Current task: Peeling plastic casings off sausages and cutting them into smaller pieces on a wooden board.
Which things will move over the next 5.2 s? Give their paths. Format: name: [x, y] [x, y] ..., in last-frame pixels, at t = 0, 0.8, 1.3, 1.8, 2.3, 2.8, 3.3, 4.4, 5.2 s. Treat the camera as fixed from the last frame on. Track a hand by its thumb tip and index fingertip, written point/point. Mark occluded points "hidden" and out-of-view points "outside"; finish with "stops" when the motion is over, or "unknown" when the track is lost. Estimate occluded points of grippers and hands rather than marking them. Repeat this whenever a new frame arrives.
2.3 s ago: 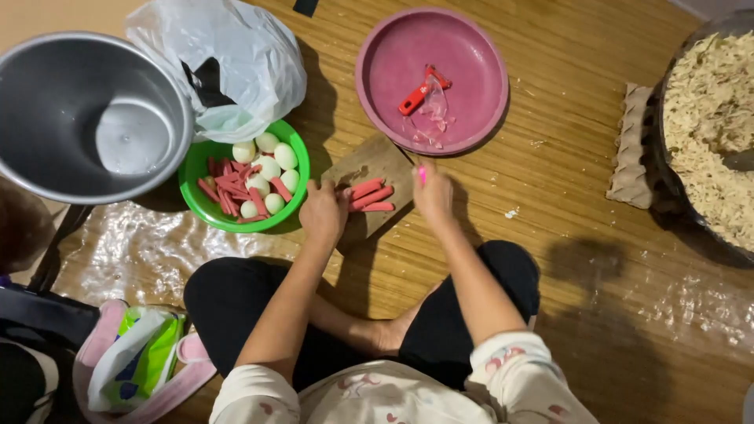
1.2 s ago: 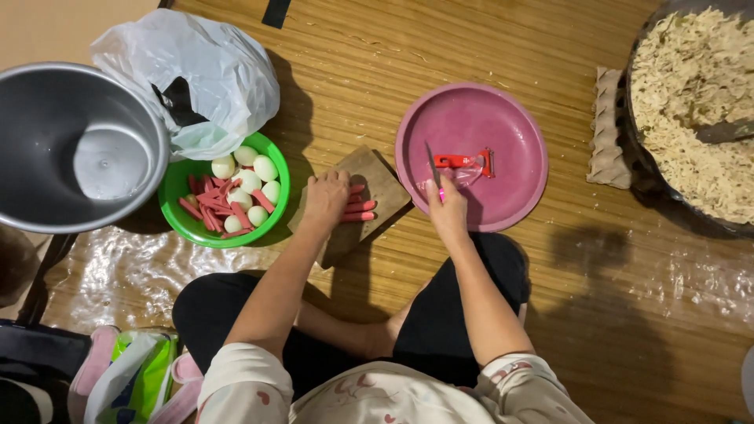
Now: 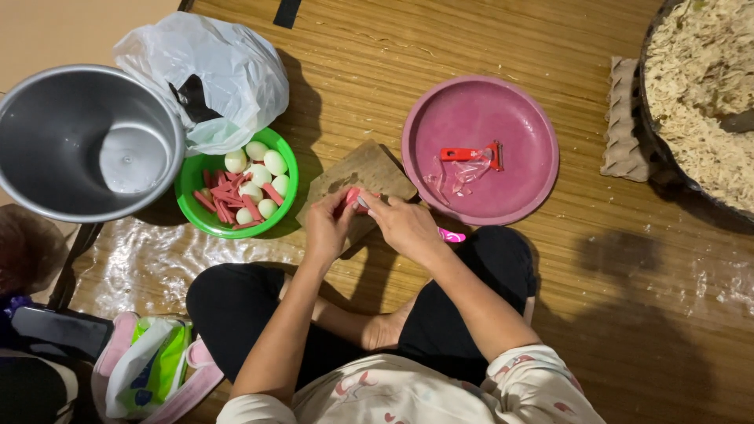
pink-handled knife: [412, 221] [384, 240] [383, 239] [391, 236] [397, 237] [399, 237] [402, 234] [485, 206] [459, 217]
pink sausage: [351, 197] [343, 193] [338, 189] [333, 184] [349, 194] [325, 196] [335, 180] [359, 165] [355, 170]
left hand: [360, 205]/[353, 187] [355, 200]/[348, 183] [347, 194]/[340, 177] [334, 186]/[339, 177] [345, 196]/[350, 189] [320, 177]/[324, 176] [316, 181]/[319, 177] [347, 163]/[338, 159] [366, 213]/[365, 210]
right hand: [372, 214]/[360, 193] [363, 201]/[354, 182] [366, 198]/[355, 181] [372, 200]/[363, 177] [376, 198]/[366, 185] [384, 194]/[374, 179] [391, 188]/[387, 173] [493, 170]/[488, 178] [457, 174]/[458, 164]

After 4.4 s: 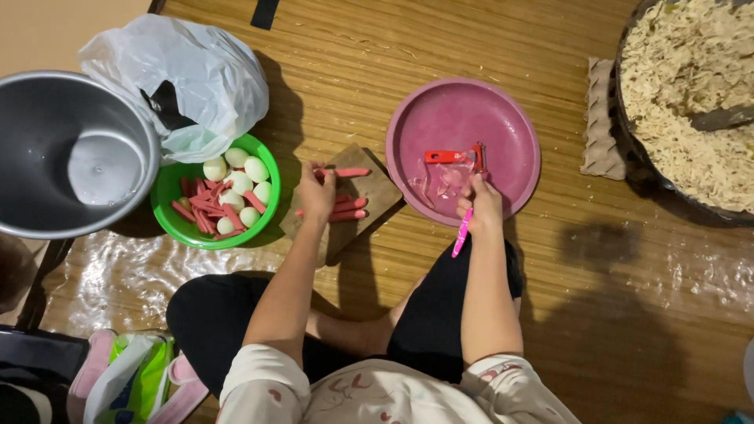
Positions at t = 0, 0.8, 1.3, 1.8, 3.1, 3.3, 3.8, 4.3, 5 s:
pink-handled knife: [470, 210] [445, 222] [399, 236] [411, 226] [383, 244] [380, 246] [386, 244] [387, 246] [466, 214]
pink sausage: [349, 205] [355, 202] [347, 202] [352, 208] [338, 192] [344, 196] [348, 201] [349, 210] [319, 184]
left hand: [331, 169]/[322, 165] [352, 219]/[350, 216] [354, 204]/[355, 193] [356, 210]/[357, 200] [335, 191]/[337, 184] [342, 198]/[343, 190] [337, 197]/[346, 198] [338, 200]/[348, 205] [288, 179]/[290, 174]
right hand: [477, 174]/[473, 181] [441, 179]/[442, 169] [363, 219]/[354, 197] [374, 203]/[369, 176] [367, 205]/[359, 191] [366, 207]/[356, 191] [368, 213]/[357, 190] [366, 211]/[355, 198] [472, 176]/[474, 160]

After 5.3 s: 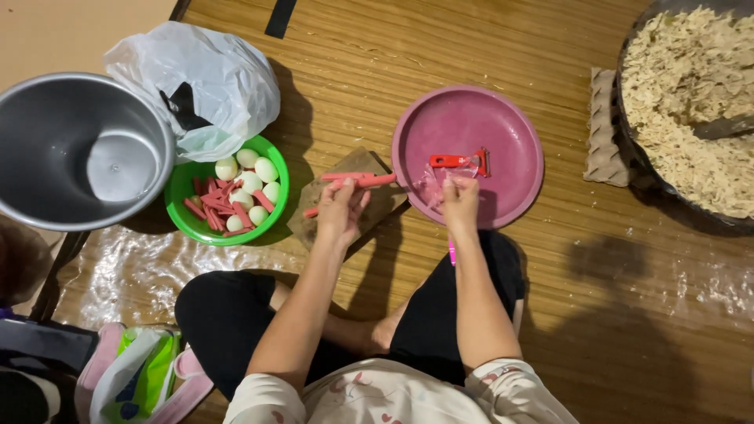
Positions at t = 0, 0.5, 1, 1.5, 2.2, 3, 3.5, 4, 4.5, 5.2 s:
pink-handled knife: [452, 224] [393, 235] [459, 215] [463, 214] [407, 226] [407, 233] [391, 243] [384, 246] [389, 246] [395, 241]
pink sausage: [368, 180] [384, 180] [346, 174] [346, 187] stops
pink sausage: [344, 206] [344, 206] [344, 206] [344, 206] [357, 204] [350, 204] [349, 202] [346, 203] [338, 191] [349, 202]
left hand: [350, 181]/[343, 184] [357, 182]/[358, 184] [322, 166]/[324, 170] [327, 186]/[312, 174] [359, 206]/[357, 197] [352, 212]/[352, 199] [359, 207]/[358, 197] [357, 208]/[349, 196] [337, 193]/[337, 179] [340, 199]/[350, 199]
right hand: [451, 179]/[456, 177] [378, 202]/[376, 178] [466, 178]/[467, 163] [468, 181]/[467, 182] [383, 205]/[380, 191] [368, 222]/[361, 205] [372, 210]/[366, 194] [367, 209]/[359, 194] [370, 210]/[362, 195] [376, 207]/[366, 192]

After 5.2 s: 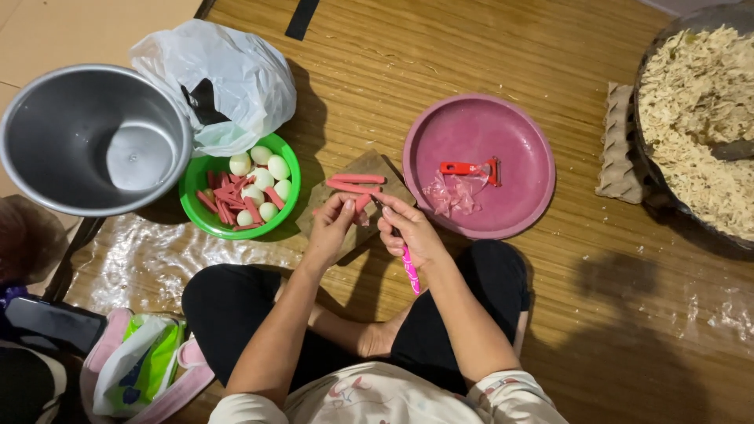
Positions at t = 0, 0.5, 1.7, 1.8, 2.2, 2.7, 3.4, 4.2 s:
pink-handled knife: [403, 245] [406, 245] [406, 242] [412, 240] [469, 223] [465, 224] [437, 237] [404, 235]
pink sausage: [360, 203] [349, 199] [373, 192] [376, 191] [361, 175] [367, 180] stops
pink sausage: [327, 210] [327, 210] [327, 210] [327, 210] [327, 210] [327, 210] [356, 204] [363, 208]
left hand: [351, 200]/[360, 200] [348, 184]/[354, 183] [380, 192]/[375, 183] [377, 195]/[370, 191] [353, 170]/[345, 166] [354, 178]/[349, 173] [360, 211]/[351, 206] [373, 209]/[371, 200]
right hand: [386, 209]/[376, 195] [389, 207]/[381, 193] [391, 205]/[388, 184] [402, 202]/[398, 185] [476, 188]/[477, 180] [476, 189]/[471, 196] [434, 193]/[432, 191] [379, 220]/[372, 200]

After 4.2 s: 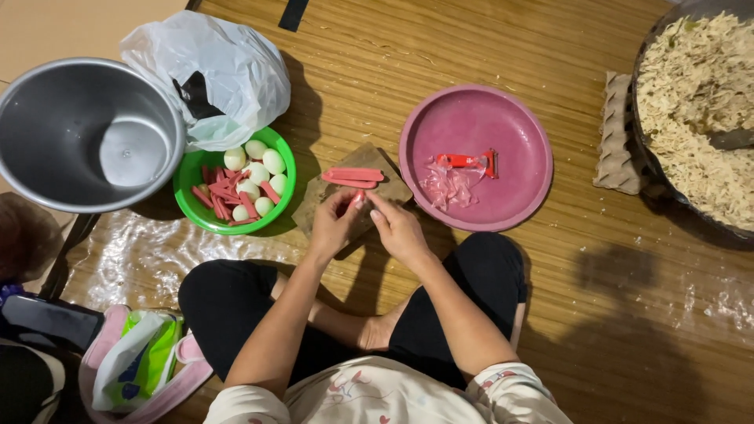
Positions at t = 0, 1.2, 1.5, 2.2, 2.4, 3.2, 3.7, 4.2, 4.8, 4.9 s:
pink-handled knife: [398, 227] [395, 245] [395, 243] [392, 243] [389, 247] [394, 240] [394, 243] [477, 216] [476, 211] [480, 203]
pink sausage: [357, 200] [375, 203] [377, 204] [348, 190] [339, 190] [351, 199] [336, 211] [317, 196] [356, 193] [355, 190]
left hand: [368, 201]/[365, 192] [368, 205]/[362, 196] [367, 203]/[363, 194] [355, 184]/[363, 174] [345, 185]/[350, 174] [351, 187]/[358, 193] [351, 183]/[353, 179] [317, 189]/[307, 190] [373, 209]/[361, 162] [375, 201]/[357, 164]
right hand: [373, 213]/[366, 192] [377, 208]/[369, 193] [378, 206]/[369, 190] [378, 202]/[371, 190] [371, 208]/[362, 195] [378, 202]/[370, 189] [378, 205]/[372, 194] [487, 178]/[486, 167] [497, 179]/[487, 183] [502, 181]/[492, 183]

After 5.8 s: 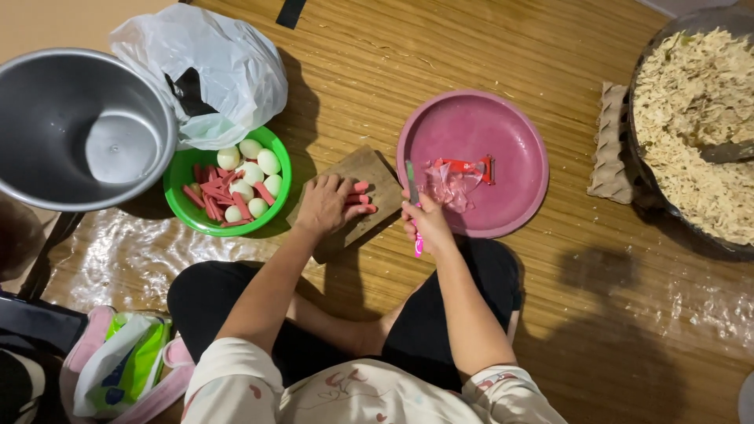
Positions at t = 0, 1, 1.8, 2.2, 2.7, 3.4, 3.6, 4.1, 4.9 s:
pink-handled knife: [415, 208] [390, 203] [373, 206] [368, 202] [365, 204] [368, 204] [375, 196] [356, 212] [335, 212]
pink sausage: [358, 186] [342, 186] [337, 183] [341, 182] [326, 188] stops
pink sausage: [358, 199] [350, 200] [343, 198] [343, 199] [334, 202] stops
pink sausage: [355, 192] [347, 193] [341, 191] [342, 190] [330, 195] stops
pink sausage: [359, 208] [357, 206] [349, 207] [347, 207] [341, 209] stops
left hand: [366, 210]/[352, 180] [356, 214]/[336, 187] [354, 218]/[330, 183] [352, 219]/[334, 183] [299, 201]/[291, 187] [287, 206]/[283, 190] [279, 219]/[275, 204] [336, 227]/[310, 182] [331, 216]/[293, 168]
right hand: [405, 202]/[405, 193] [387, 218]/[390, 199] [372, 222]/[374, 205] [368, 219]/[367, 202] [366, 221]/[365, 204] [363, 223]/[371, 202] [376, 213]/[380, 216] [352, 232]/[363, 236] [337, 232]/[348, 234]

